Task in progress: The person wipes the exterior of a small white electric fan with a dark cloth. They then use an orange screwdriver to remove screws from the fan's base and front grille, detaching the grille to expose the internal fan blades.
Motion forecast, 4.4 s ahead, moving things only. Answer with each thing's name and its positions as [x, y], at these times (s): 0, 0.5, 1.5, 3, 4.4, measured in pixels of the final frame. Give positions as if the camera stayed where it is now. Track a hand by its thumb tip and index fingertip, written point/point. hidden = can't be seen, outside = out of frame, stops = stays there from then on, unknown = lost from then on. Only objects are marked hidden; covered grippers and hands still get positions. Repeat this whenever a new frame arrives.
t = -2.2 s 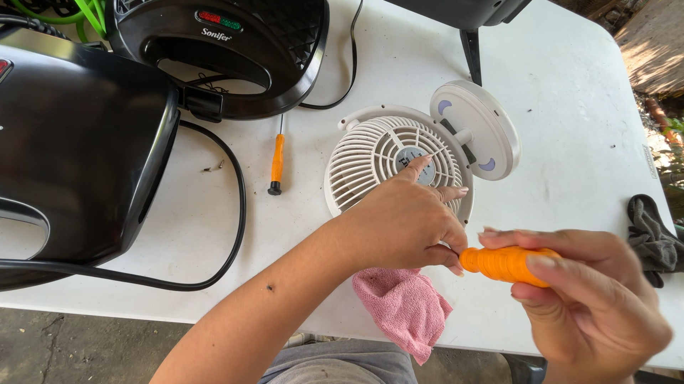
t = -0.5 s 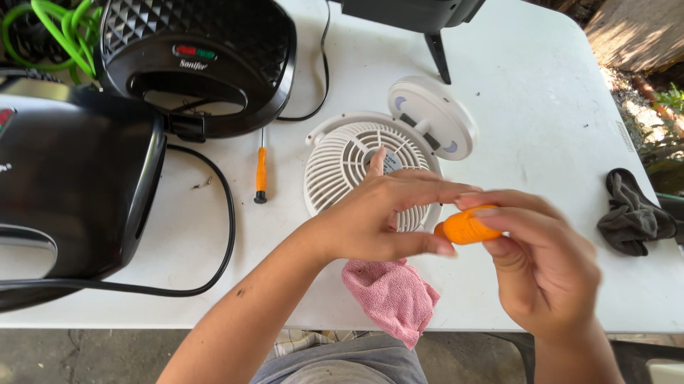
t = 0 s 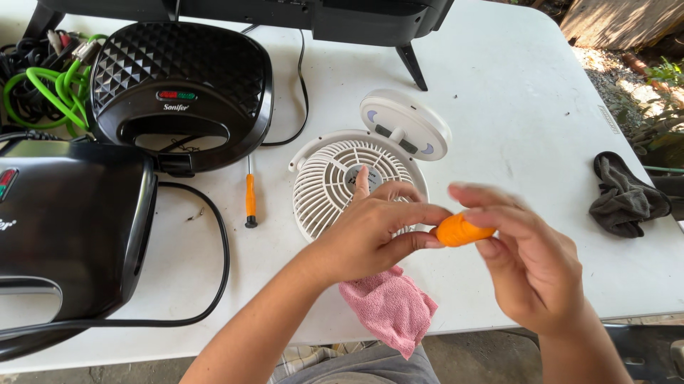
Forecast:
large orange screwdriver: [457, 230] [456, 236] [463, 229] [481, 227] [581, 234]
left hand: [438, 253]/[452, 220] [440, 263]/[445, 224] [433, 257]/[442, 222] [416, 257]/[417, 236] [362, 237]/[375, 216]
right hand: [476, 242]/[472, 216] [449, 254]/[460, 229] [466, 244]/[479, 208] [471, 240]/[495, 201] [599, 249]/[633, 227]

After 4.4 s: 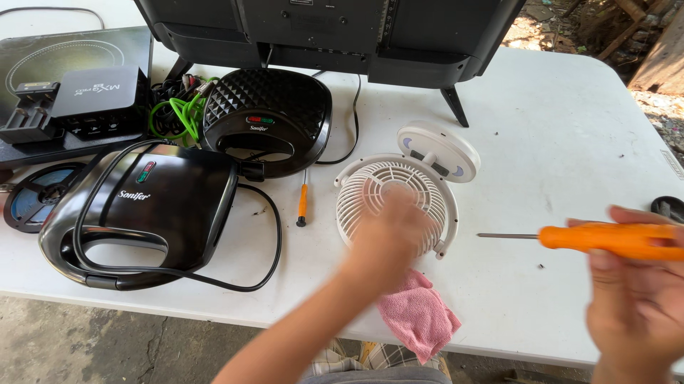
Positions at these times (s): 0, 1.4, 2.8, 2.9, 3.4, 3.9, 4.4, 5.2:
large orange screwdriver: [588, 239] [494, 203] [547, 260] [558, 238] [483, 227] [457, 217] [464, 216] [464, 231]
small white electric fan: [398, 198] [391, 221] [385, 212] [386, 206] [386, 211] [387, 205] stops
left hand: [401, 238]/[413, 222] [433, 201]/[446, 198] [424, 286]/[428, 249] [429, 256]/[437, 226] [430, 229]/[463, 216] [436, 244]/[462, 225] [453, 244]/[459, 226] [451, 246]/[471, 221]
right hand: [603, 253]/[633, 234] [491, 211]/[511, 173] [517, 270]/[526, 248] [551, 248]/[559, 224] [492, 233]/[502, 210] [451, 240]/[454, 205] [479, 248]/[457, 210] [491, 255]/[458, 231]

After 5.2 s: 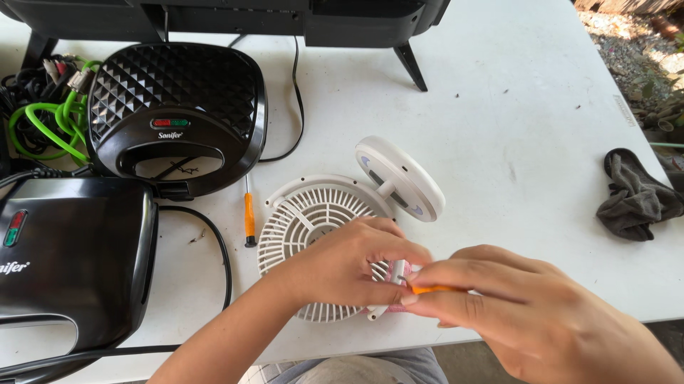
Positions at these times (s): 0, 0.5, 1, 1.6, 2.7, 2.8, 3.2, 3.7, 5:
large orange screwdriver: [430, 287] [430, 290] [438, 280] [429, 303] [442, 277] [444, 271] [449, 276] [452, 268] [544, 260]
left hand: [414, 304]/[437, 268] [412, 306]/[438, 268] [413, 298]/[442, 263] [412, 305]/[445, 279] [441, 298]/[448, 256] [446, 302]/[446, 247] [447, 305]/[451, 251] [447, 306]/[451, 250] [384, 282]/[384, 278]
right hand: [465, 317]/[423, 293] [445, 322]/[416, 270] [465, 328]/[422, 287] [485, 336]/[433, 312] [456, 321]/[443, 257] [445, 301]/[442, 254] [444, 310]/[446, 245] [453, 294]/[451, 238] [536, 273]/[578, 215]

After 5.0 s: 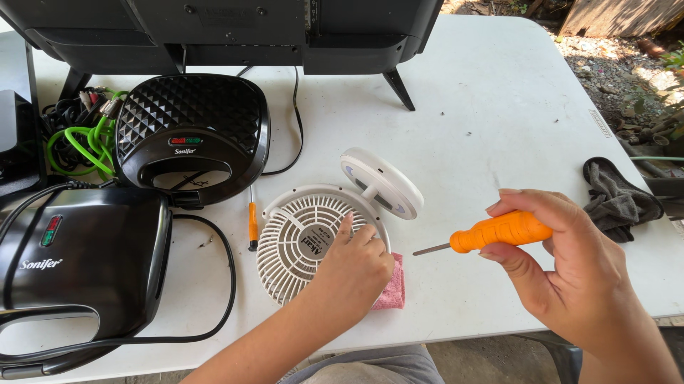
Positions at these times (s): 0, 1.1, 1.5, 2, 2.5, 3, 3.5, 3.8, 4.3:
large orange screwdriver: [489, 234] [498, 235] [491, 238] [420, 191] [403, 186] [385, 185] [379, 182] [375, 181] [387, 187]
left hand: [370, 274]/[370, 270] [196, 243]/[200, 245] [198, 244]/[203, 248] [354, 230]/[341, 198] [367, 258]/[342, 200] [364, 251]/[340, 192] [362, 250]/[343, 195] [374, 234]/[364, 159] [394, 212]/[389, 183]
right hand: [486, 246]/[511, 193] [506, 241]/[523, 195] [497, 241]/[524, 192] [425, 196]/[433, 154] [408, 198]/[410, 156] [393, 202]/[386, 172] [392, 187]/[386, 172] [378, 192]/[390, 173] [380, 199]/[393, 162]

